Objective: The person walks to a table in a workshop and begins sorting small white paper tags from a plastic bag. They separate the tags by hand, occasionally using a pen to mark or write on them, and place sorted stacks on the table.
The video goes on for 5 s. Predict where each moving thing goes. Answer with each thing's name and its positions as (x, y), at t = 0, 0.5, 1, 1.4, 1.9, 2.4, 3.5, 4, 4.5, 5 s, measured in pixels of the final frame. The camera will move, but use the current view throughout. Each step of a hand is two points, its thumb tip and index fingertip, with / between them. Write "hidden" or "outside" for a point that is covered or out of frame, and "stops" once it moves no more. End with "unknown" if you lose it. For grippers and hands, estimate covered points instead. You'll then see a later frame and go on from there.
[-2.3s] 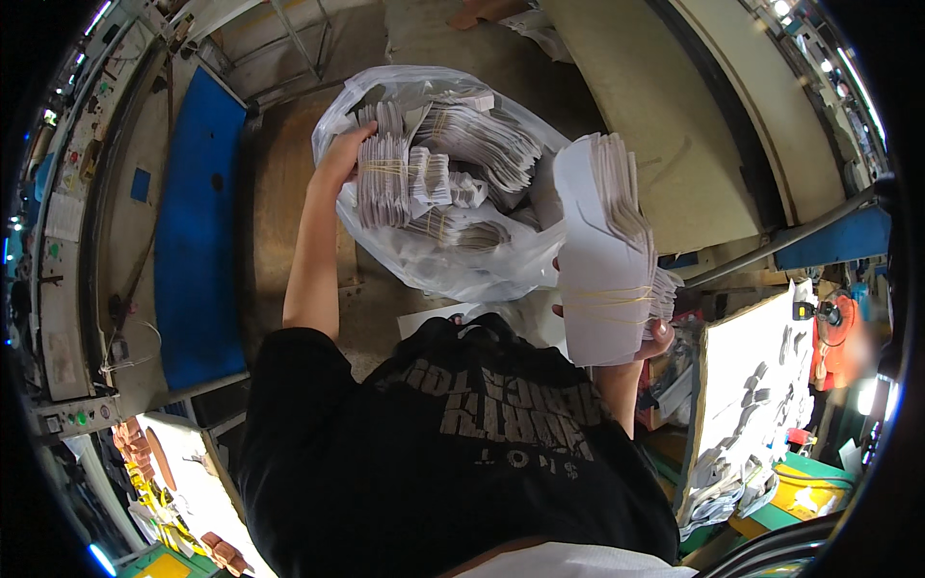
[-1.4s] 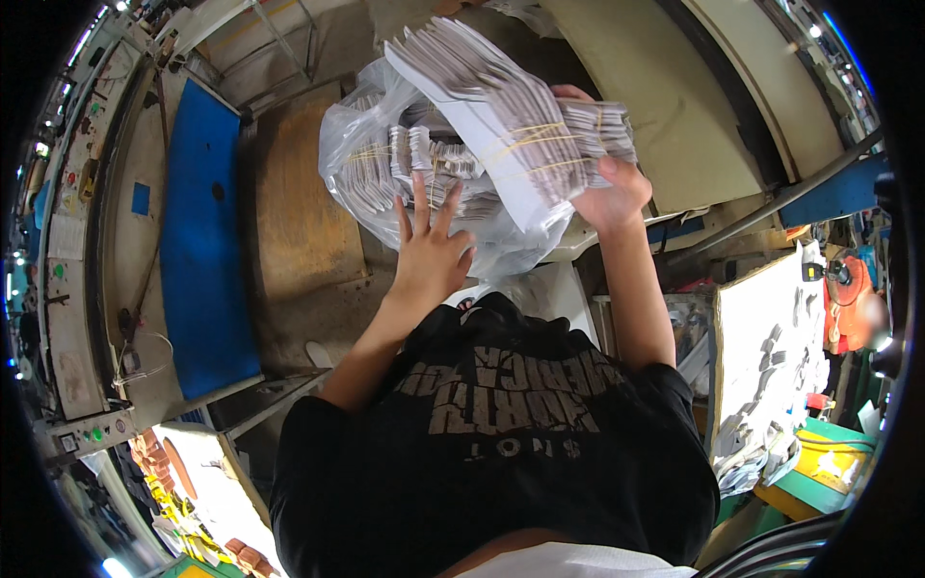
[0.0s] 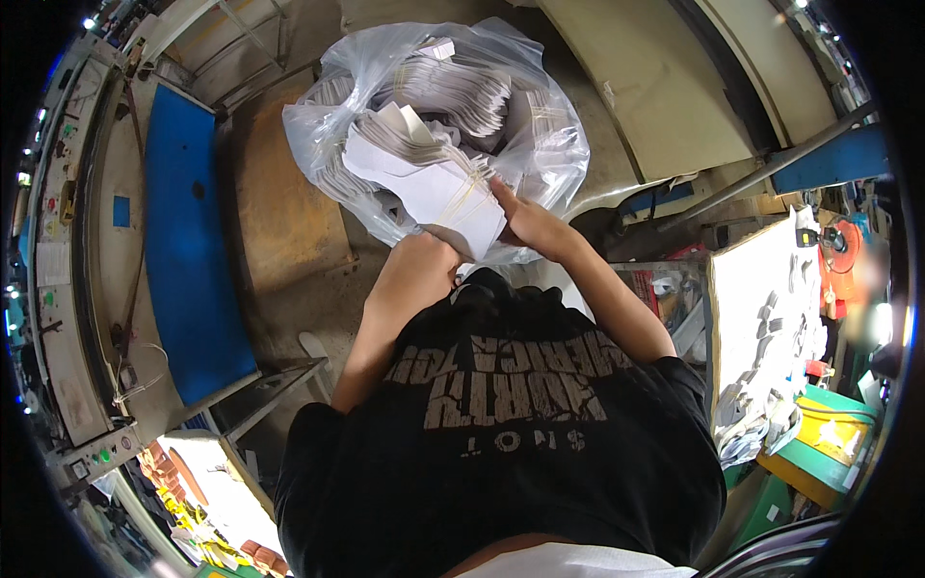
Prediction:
thick banded stack of white cutouts: (428, 181) (420, 171) (438, 171) (477, 189) (489, 198) (483, 221) stops
left hand: (456, 267)/(447, 269) (425, 252)/(429, 222) (475, 226)/(409, 172) (461, 232)/(499, 170) (476, 231)/(516, 174) (408, 241)/(419, 218) (321, 112)/(345, 75) (704, 467)/(725, 512) (645, 307)/(657, 320) (677, 345)/(686, 355)
right hand: (490, 193)/(475, 202) (523, 235)/(531, 237) (515, 272)/(520, 263) (547, 273)/(542, 257) (539, 224)/(571, 237) (475, 180)/(513, 199) (519, 136)/(552, 163) (647, 232)/(645, 229) (737, 416)/(740, 422) (717, 387)/(723, 399)

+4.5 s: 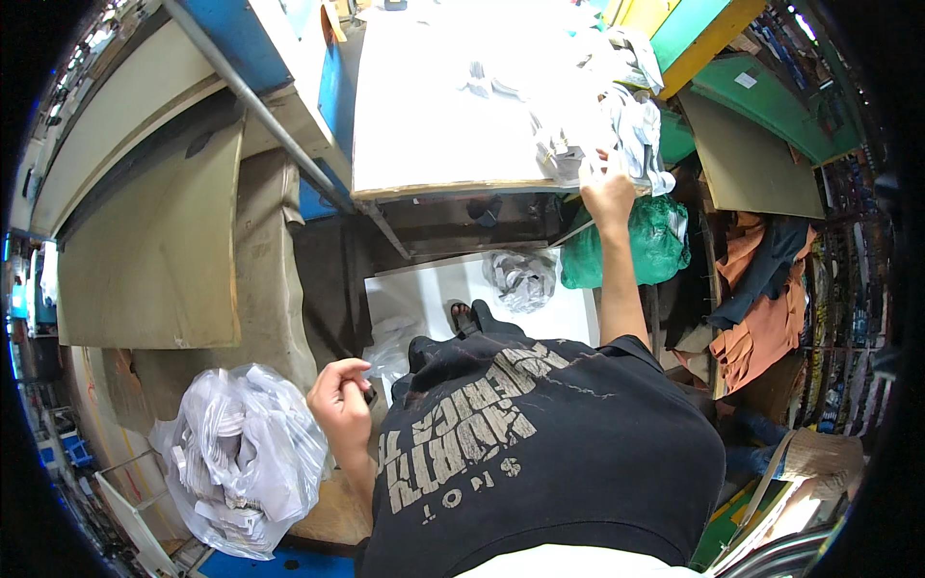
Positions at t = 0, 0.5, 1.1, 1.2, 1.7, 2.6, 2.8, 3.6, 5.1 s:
slim banded stack of white cutouts: (561, 147) (556, 137) (581, 184) (574, 171) (269, 213) (217, 471) (221, 467) (222, 459) (227, 471)
left hand: (347, 381)/(362, 367) (402, 337)/(420, 321) (411, 326)/(424, 312) (412, 329)/(423, 316) (333, 435)/(334, 420) (230, 489)/(215, 484) (228, 478)/(216, 478) (231, 475)/(223, 476) (242, 479)/(230, 483)
right hand: (585, 160)/(597, 151) (547, 169)/(570, 155) (593, 175)/(593, 163) (594, 173)/(586, 163) (329, 206)/(293, 211) (253, 470)/(199, 447) (253, 449)/(218, 438) (253, 445)/(226, 445) (226, 457)/(220, 457)

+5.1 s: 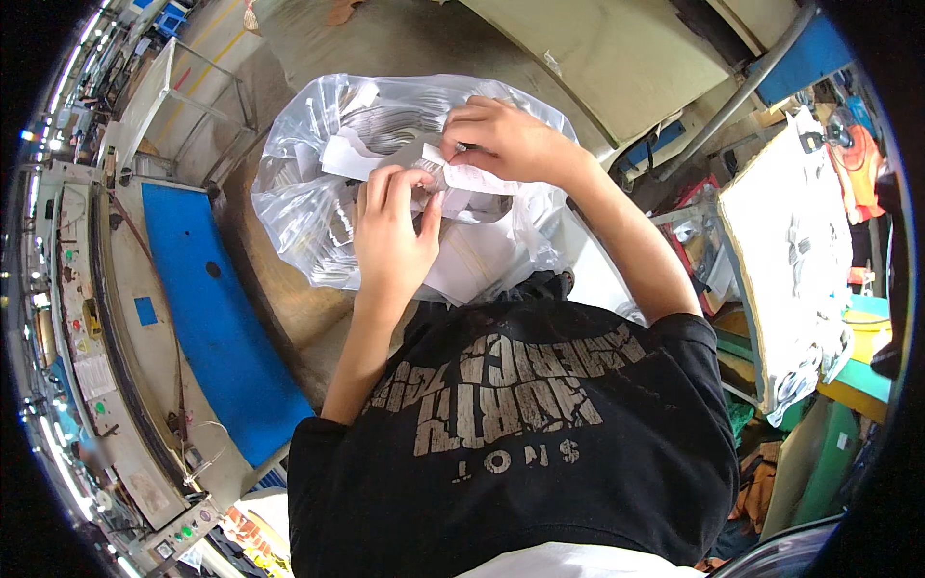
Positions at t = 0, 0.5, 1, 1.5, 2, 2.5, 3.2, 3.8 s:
left hand: (438, 197)/(425, 181) (442, 186)/(433, 169) (448, 185)/(448, 161) (450, 207)/(457, 171) (456, 211)/(461, 169) (452, 215)/(459, 173) (331, 191)/(322, 182) (405, 197)/(377, 159)
right hand: (459, 162)/(458, 155) (457, 157)/(456, 145) (468, 161)/(465, 145) (491, 192)/(496, 153) (468, 182)/(490, 142) (490, 202)/(506, 149) (503, 245)/(502, 238) (378, 173)/(399, 167)

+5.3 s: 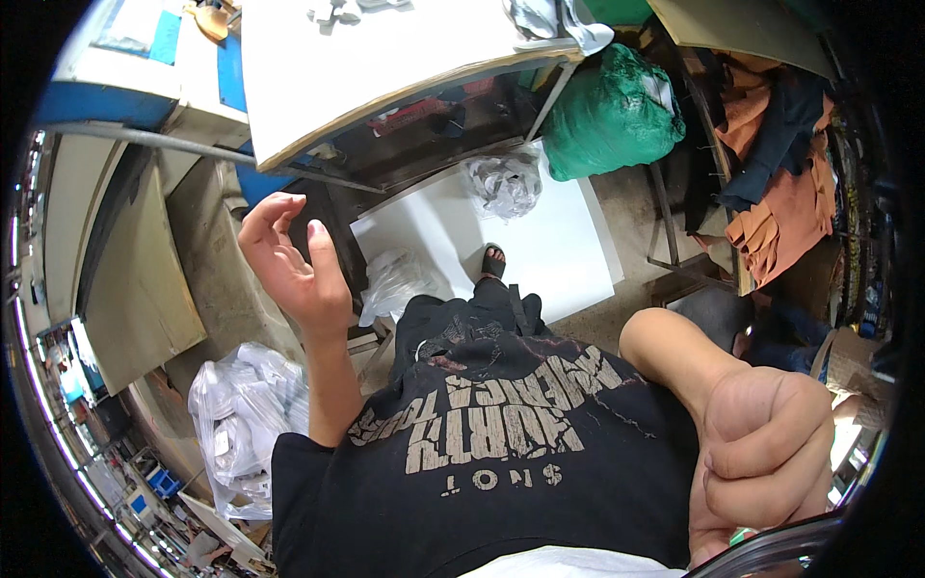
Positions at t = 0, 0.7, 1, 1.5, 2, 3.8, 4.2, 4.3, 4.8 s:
small clear plastic bag of white bundles: (504, 184) (504, 184) hidden hidden hidden (501, 207) (500, 211) (500, 210) (498, 241)
left hand: (311, 226)/(276, 196) (282, 133)/(284, 130) (273, 136)/(279, 135) (279, 133)/(285, 133) (281, 126)/(289, 126) unknown
right hand: (717, 558)/(725, 529) (506, 237)/(508, 227) (490, 218)/(494, 207) (511, 226)/(515, 219) (511, 218)/(515, 216) (486, 225)/(499, 212) (496, 209)/(501, 213) (503, 210)/(508, 217) (514, 237)/(519, 248)

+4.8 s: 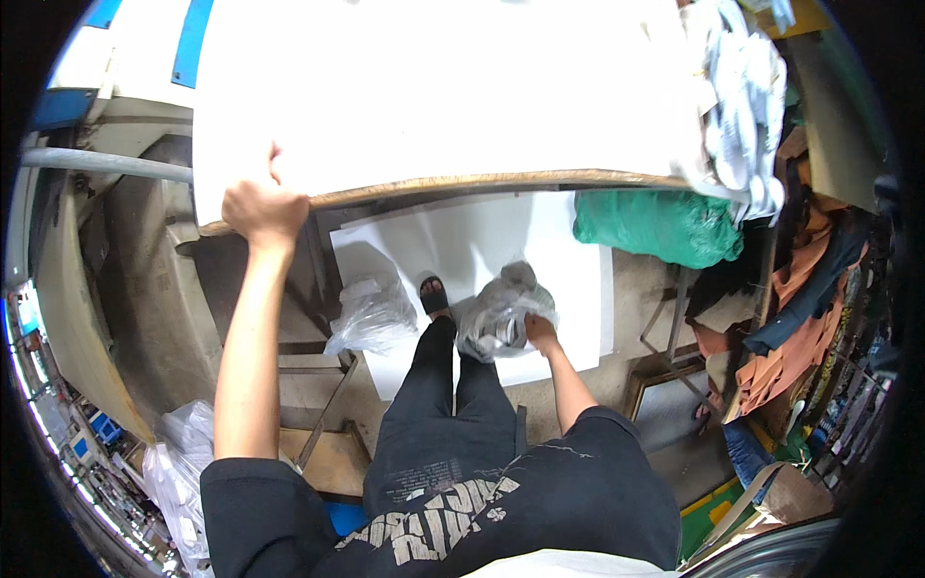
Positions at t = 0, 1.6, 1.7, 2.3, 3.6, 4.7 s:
small clear plastic bag of white bundles: (506, 314) (215, 183) (212, 182) (186, 183) (160, 196) (160, 196)
white paper tag: hidden (115, 301) (115, 301) (119, 336) (73, 314) (106, 190)
blue and clear ballpoint pen: hidden hidden hidden hidden (222, 269) (351, 56)
left hand: (274, 161)/(276, 152) (153, 208)/(170, 179) (135, 224)/(151, 193) (181, 322)/(145, 286) (121, 288)/(131, 286) (140, 162)/(157, 178)

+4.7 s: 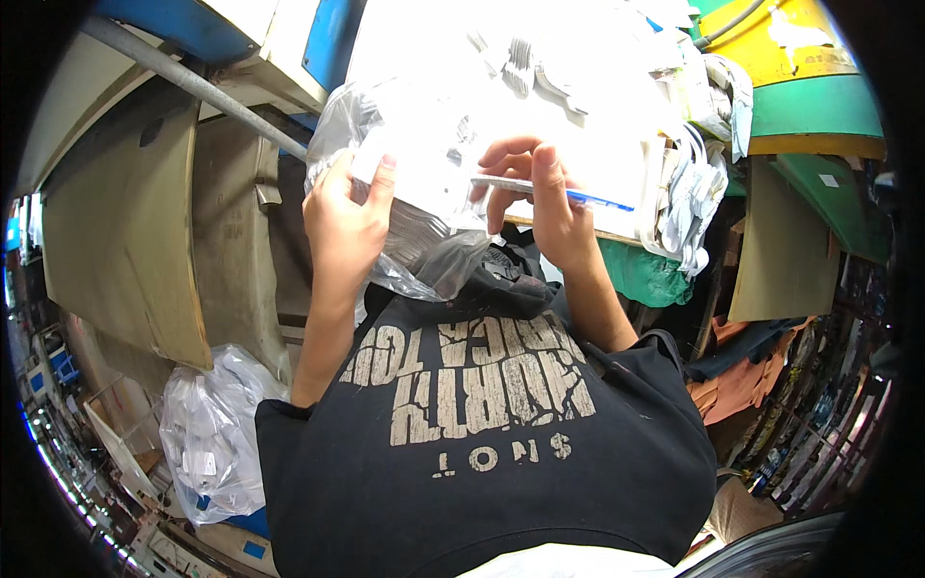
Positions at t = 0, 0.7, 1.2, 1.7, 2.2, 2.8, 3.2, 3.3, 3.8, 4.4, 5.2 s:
white paper tag: (405, 176) (402, 180) (396, 175) (392, 173) (389, 171) (390, 169) (392, 170) (393, 169) (379, 170) (275, 173) (238, 170)
blue and clear ballpoint pen: (552, 192) (520, 199) (512, 201) (512, 196) (503, 194) (504, 193) (506, 193) (501, 193) (576, 135) hidden hidden
small banded stack of curved white cutouts: (561, 84) (561, 84) (561, 84) (561, 84) (561, 84) (561, 84) (561, 84) (561, 84) (561, 84) (561, 84) (567, 63)
left hand: (389, 158)/(377, 167) (408, 162)/(376, 159) (393, 156)/(376, 155) (392, 163)/(382, 159) (390, 159)/(378, 151) (389, 160)/(377, 152) (392, 158)/(378, 152) (389, 159)/(377, 153) (379, 164)/(371, 161) (251, 195)/(278, 161) (226, 192)/(247, 153)
right hand: (552, 143)/(479, 163) (468, 155)/(460, 186) (466, 152)/(458, 185) (468, 148)/(458, 180) (453, 149)/(443, 176) (457, 147)/(445, 173) (458, 145)/(446, 170) (460, 142)/(447, 167) (551, 136)/(549, 134) (556, 140)/(572, 118) (608, 103)/(585, 85)

